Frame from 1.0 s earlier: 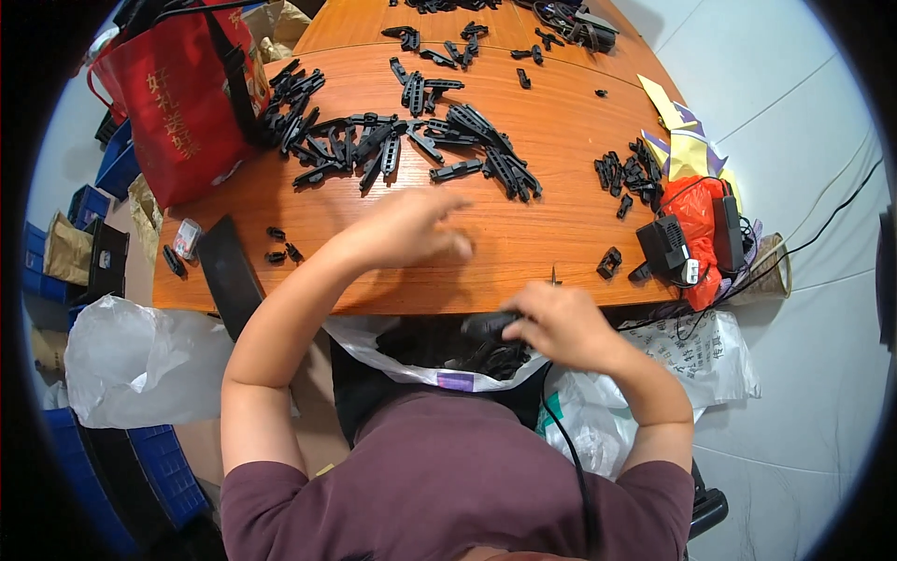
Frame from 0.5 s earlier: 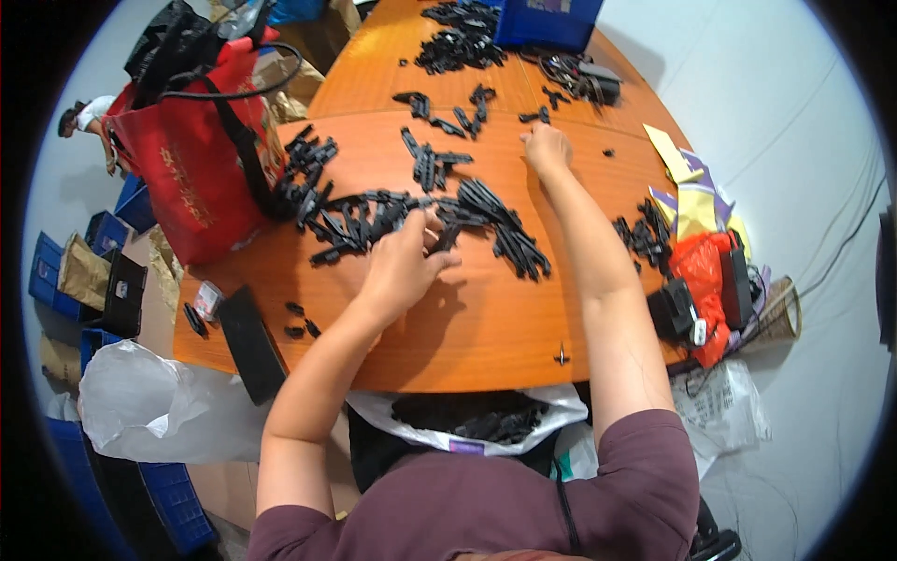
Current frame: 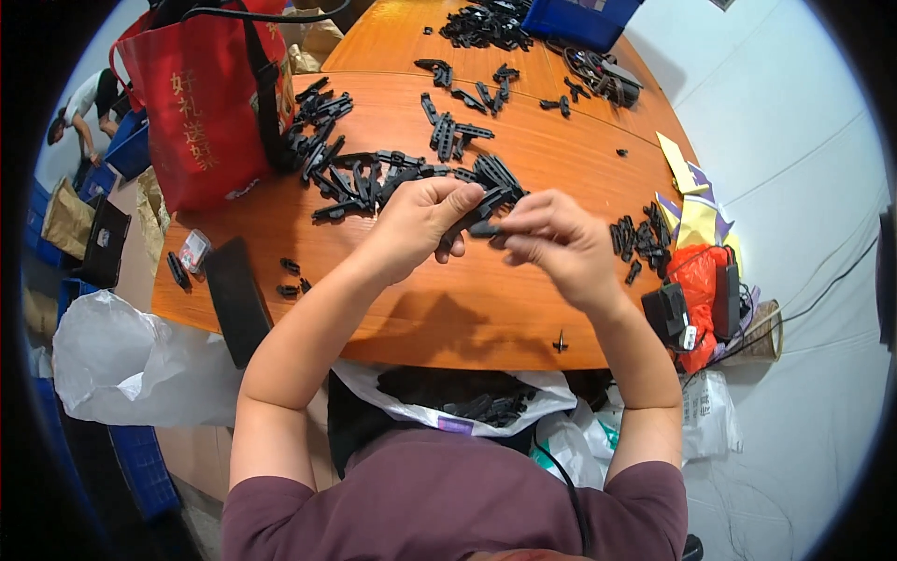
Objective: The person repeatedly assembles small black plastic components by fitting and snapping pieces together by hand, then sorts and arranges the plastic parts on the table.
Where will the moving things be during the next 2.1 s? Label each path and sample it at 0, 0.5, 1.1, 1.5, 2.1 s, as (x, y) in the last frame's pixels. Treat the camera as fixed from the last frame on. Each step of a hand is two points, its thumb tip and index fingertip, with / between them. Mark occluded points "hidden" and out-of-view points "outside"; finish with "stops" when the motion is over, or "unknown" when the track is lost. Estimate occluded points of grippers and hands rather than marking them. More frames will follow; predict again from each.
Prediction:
long black plastic piece: (467, 219) (509, 267) hidden hidden hidden
small black plastic piece: (486, 230) (524, 277) hidden hidden hidden
long black plastic piece: (457, 204) (457, 204) (454, 207) (484, 256) (541, 279)
small black plastic piece: (615, 238) (615, 238) (615, 238) (611, 232) (532, 296)
left hand: (480, 186)/(486, 213) (504, 291)/(517, 246) (436, 198)/(447, 186) (474, 273)/(468, 255) (526, 281)/(529, 270)
right hand: (511, 238)/(504, 224) (529, 278)/(549, 246) (545, 322)/(550, 310) (609, 236)/(616, 234) (526, 303)/(546, 295)

